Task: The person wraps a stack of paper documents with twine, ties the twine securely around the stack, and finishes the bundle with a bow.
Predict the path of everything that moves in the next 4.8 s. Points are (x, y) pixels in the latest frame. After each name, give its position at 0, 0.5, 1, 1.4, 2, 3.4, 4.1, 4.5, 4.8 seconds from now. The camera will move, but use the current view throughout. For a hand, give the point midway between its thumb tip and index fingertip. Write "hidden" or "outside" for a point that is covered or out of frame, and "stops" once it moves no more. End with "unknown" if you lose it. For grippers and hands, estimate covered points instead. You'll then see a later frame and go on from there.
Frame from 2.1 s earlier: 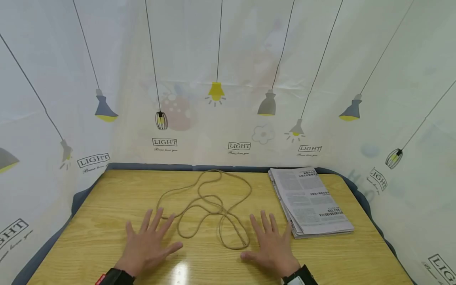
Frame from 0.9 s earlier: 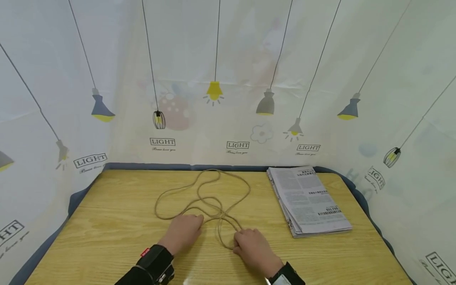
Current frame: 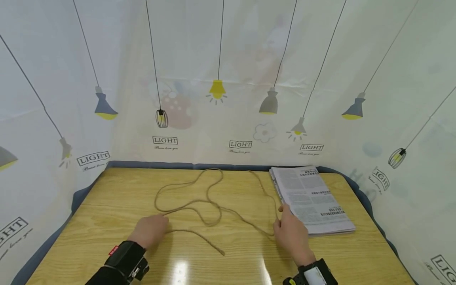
brown twine: (209, 199) (211, 201) (215, 194) (223, 192) (227, 191) (216, 232) (219, 235) (225, 237) (227, 236)
left hand: (170, 224) (204, 221) (212, 242) (169, 243) unknown
right hand: (275, 211) (247, 217) (242, 225) (247, 233) (251, 234) (285, 242) (280, 255) (255, 248) (242, 249)

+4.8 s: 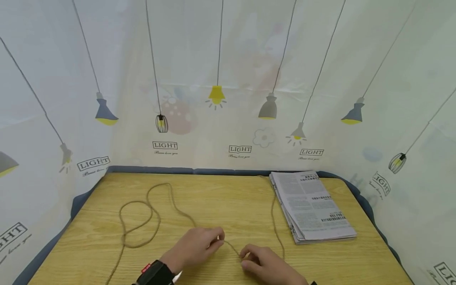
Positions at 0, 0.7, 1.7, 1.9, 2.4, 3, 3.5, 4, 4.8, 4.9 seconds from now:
brown twine: (226, 241) (218, 247) (214, 227) (215, 243) (216, 251) (212, 252) (210, 253) (213, 254) (213, 242) (214, 238)
left hand: (224, 238) (188, 240) (155, 244) (155, 245) (153, 240) (156, 240) (156, 247) (134, 246) (145, 239) (149, 238)
right hand: (241, 255) (277, 247) (286, 248) (294, 250) (326, 258) (333, 257) (315, 254) (335, 254) unknown

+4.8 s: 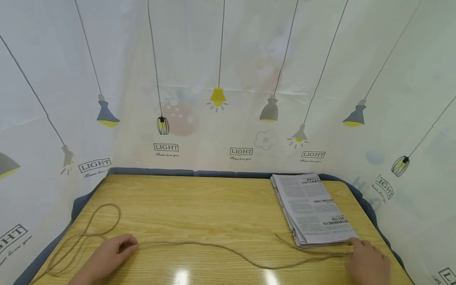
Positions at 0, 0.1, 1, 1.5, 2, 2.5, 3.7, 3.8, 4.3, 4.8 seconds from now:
brown twine: (214, 245) (214, 241) (215, 240) (216, 252) (215, 254) (217, 260) (215, 256) (215, 255) (214, 253) (214, 250)
left hand: (145, 241) (149, 241) (174, 251) (173, 247) (165, 248) (162, 252) (141, 252) (141, 251) (142, 249) (145, 247)

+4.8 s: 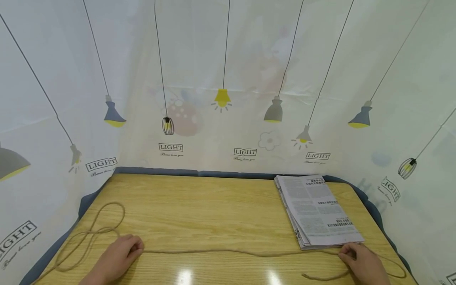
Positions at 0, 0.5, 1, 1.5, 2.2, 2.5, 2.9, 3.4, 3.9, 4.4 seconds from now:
left hand: (149, 246) (153, 241) (172, 230) (224, 221) (284, 227) (296, 231) (298, 238) stops
right hand: (334, 250) (334, 243) (315, 223) (321, 212) (339, 215) (343, 222) (340, 226) (340, 221) (337, 219) (337, 208)

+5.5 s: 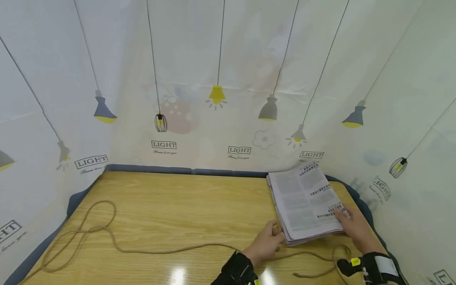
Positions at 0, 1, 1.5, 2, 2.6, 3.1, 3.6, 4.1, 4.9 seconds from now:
brown twine: (211, 244) (211, 244) (211, 244) (211, 244) (211, 244) (211, 244) (144, 253) (155, 245) (159, 242)
stack of printed papers: (306, 203) (265, 206) (248, 218) (236, 226) (220, 238) (216, 244) (216, 246) (224, 245) (228, 241)
left hand: (280, 223) (239, 194) (220, 200) (212, 207) (198, 220) (194, 233) (191, 237) (198, 236) (203, 233)
right hand: (332, 203) (295, 207) (269, 212) (257, 216) (239, 233) (239, 241) (250, 245) (258, 240) (262, 236)

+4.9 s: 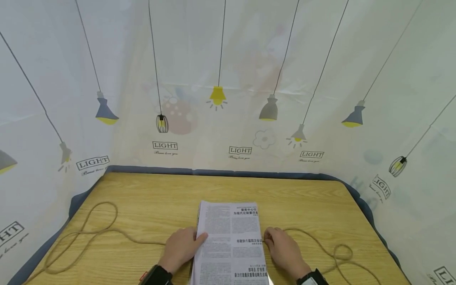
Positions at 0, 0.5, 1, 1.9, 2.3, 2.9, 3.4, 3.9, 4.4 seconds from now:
brown twine: (161, 243) (188, 246) (183, 246) (185, 252) (186, 251) (185, 247) (186, 237) (185, 240) (187, 242)
left hand: (205, 234) (189, 232) (140, 235) (149, 226) (158, 214) (159, 200) (139, 181) (147, 176) (194, 188)
right hand: (264, 236) (264, 236) (263, 235) (269, 233) (270, 230) (269, 230) (269, 228) (269, 227) (260, 223)

